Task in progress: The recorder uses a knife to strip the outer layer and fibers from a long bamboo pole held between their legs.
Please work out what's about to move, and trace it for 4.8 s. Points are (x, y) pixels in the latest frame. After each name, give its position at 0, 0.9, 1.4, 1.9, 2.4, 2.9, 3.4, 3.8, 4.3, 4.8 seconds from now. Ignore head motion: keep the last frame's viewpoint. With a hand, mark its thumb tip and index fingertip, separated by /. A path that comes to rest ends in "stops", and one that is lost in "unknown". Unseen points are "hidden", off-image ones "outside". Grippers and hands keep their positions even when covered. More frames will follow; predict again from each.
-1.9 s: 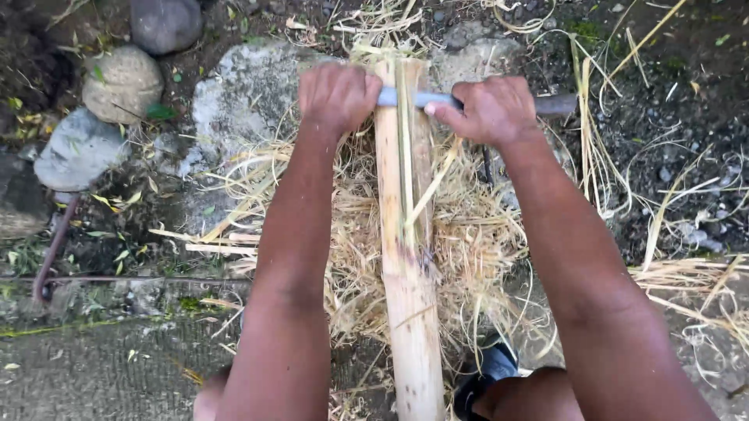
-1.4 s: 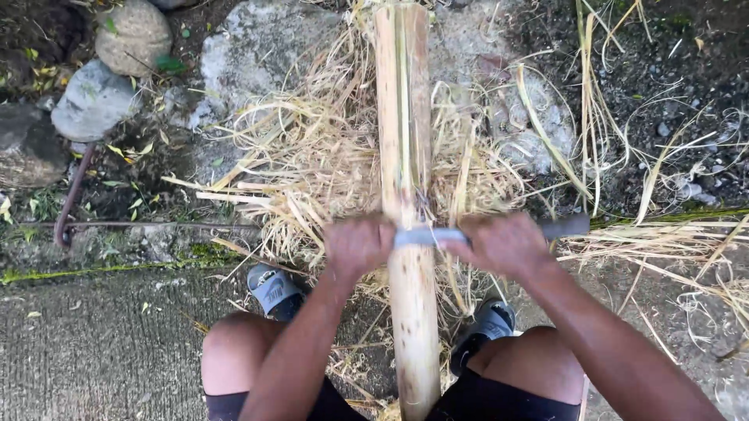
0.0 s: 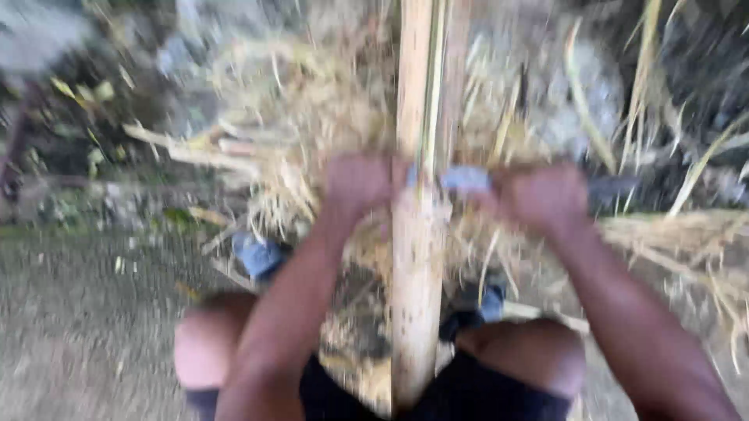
long knife with dark handle: (470, 180) (484, 174) (495, 28) (491, 82) (469, 274) (472, 301) (465, 231) (476, 203) (488, 14) (503, 33)
left hand: (398, 213)/(388, 225) (409, 144)/(397, 156) outside/(401, 4) (408, 43)/(394, 55) (401, 246)/(388, 235) (408, 263)/(384, 280) (405, 233)/(378, 225) (393, 178)/(381, 196) outside outside
right hand: (462, 232)/(502, 222) (476, 184)/(524, 185) (486, 37)/(527, 43) (476, 93)/(517, 91) (462, 289)/(501, 283) (465, 311)/(508, 310) (458, 258)/(500, 253) (470, 216)/(513, 216) (472, 25)/(508, 27) (488, 48)/(527, 49)

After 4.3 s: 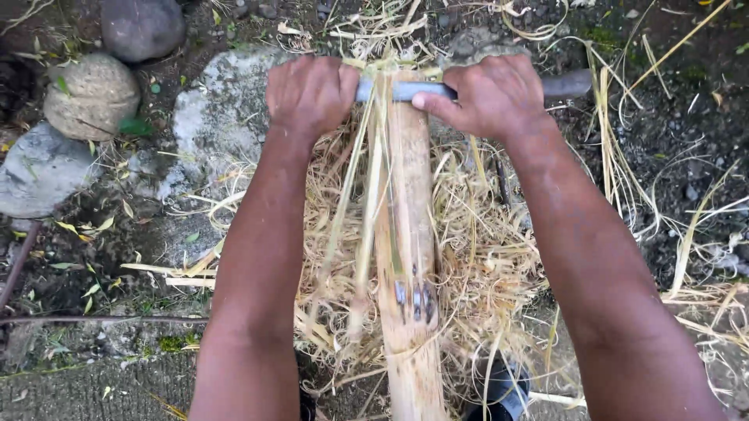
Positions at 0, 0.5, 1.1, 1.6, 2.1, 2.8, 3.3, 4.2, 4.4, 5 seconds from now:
long knife with dark handle: (431, 91) (446, 109) (451, 284) (435, 334) (433, 334) (427, 332) (437, 338) (439, 331) (435, 296) (441, 279)
bunch of thin bamboo strips: (372, 199) (372, 199) (372, 213) (270, 216) (249, 233) stops
left hand: (343, 65)/(334, 82) (358, 80)/(351, 85) (386, 261)/(360, 270) (309, 276)/(312, 272) (387, 323)/(372, 294) (378, 314)/(363, 308) (376, 309)/(363, 314) (373, 291)/(361, 300) (372, 270)/(359, 285) (373, 255)/(365, 260)
right hand: (414, 106)/(453, 100) (433, 125)/(473, 118) (437, 299)/(477, 288) (425, 355)/(464, 340) (419, 347)/(460, 340) (421, 344)/(462, 335) (425, 352)/(472, 349) (425, 331)/(470, 329) (427, 326)/(475, 326) (428, 295)/(477, 290)

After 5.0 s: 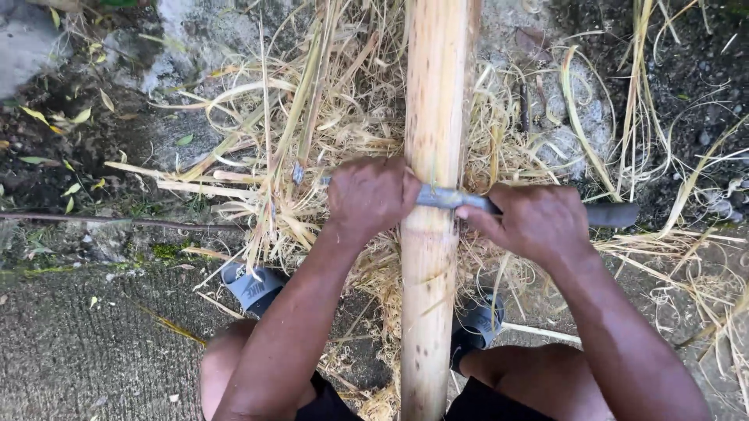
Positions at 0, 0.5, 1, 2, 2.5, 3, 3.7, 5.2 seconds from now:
long knife with dark handle: (475, 201) (488, 33) (496, 7) (477, 219) (491, 48) outside (483, 198) outside
left hand: (408, 171)/(396, 177) outside/(401, 26) outside (416, 186)/(394, 200) (429, 14)/(408, 32) unknown
right hand: (461, 215)/(507, 217) (482, 54)/(525, 59) (494, 22)/(529, 23) (469, 233)/(509, 243) (484, 67)/(530, 77) (494, 7)/outside (474, 213)/(513, 223) (484, 11)/outside

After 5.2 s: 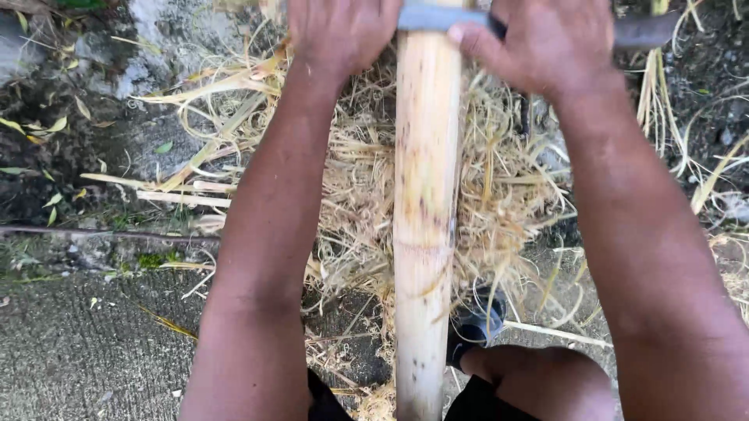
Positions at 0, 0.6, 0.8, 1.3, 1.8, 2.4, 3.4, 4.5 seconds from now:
long knife with dark handle: (470, 21) (458, 200) (452, 239) (454, 61) (460, 9) (445, 223) outside (459, 251)
right hand: (455, 42)/(496, 24) (444, 219)/(486, 230) (442, 253)/(482, 260) (449, 78)/(502, 98) (445, 22)/(490, 16) (435, 240)/(471, 246) outside (522, 250)/(535, 242)

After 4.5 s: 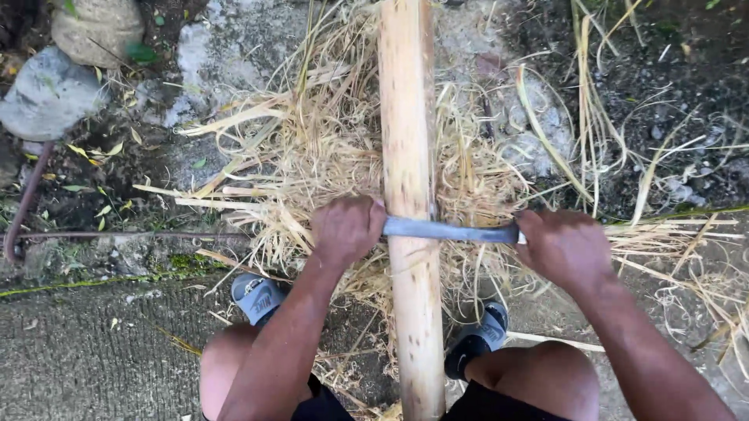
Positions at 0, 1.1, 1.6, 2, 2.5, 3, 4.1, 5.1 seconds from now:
long knife with dark handle: (461, 233) (453, 155) (458, 31) outside (451, 177) (458, 219) (438, 45) (470, 89)
left hand: (376, 194)/(366, 212) (361, 133)/(357, 147) (361, 15)/(352, 34) outside (366, 151)/(357, 174) (374, 177)/(364, 194) unknown
right hand: (519, 230)/(530, 222) (511, 152)/(526, 147) (520, 38)/(538, 29) (511, 16)/(527, 1) (513, 178)/(523, 177) (521, 209)/(531, 212) (504, 52)/(520, 47) (535, 85)/(554, 94)

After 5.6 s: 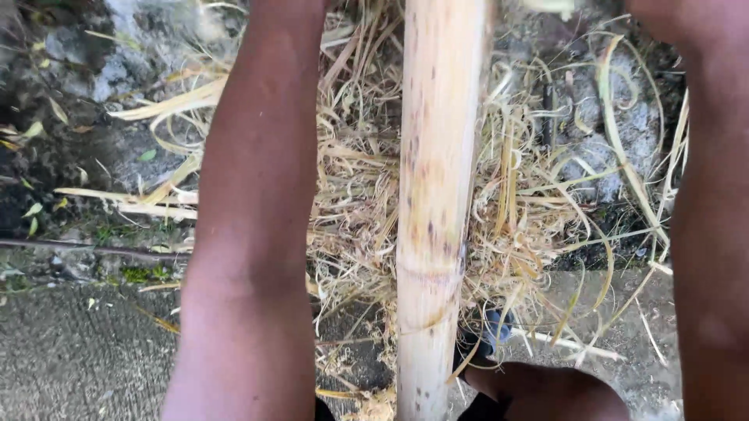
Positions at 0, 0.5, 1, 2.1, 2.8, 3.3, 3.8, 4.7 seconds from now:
long knife with dark handle: (484, 94) (472, 56) (460, 306) (465, 42) (468, 305) (494, 113) (468, 47) (464, 230)

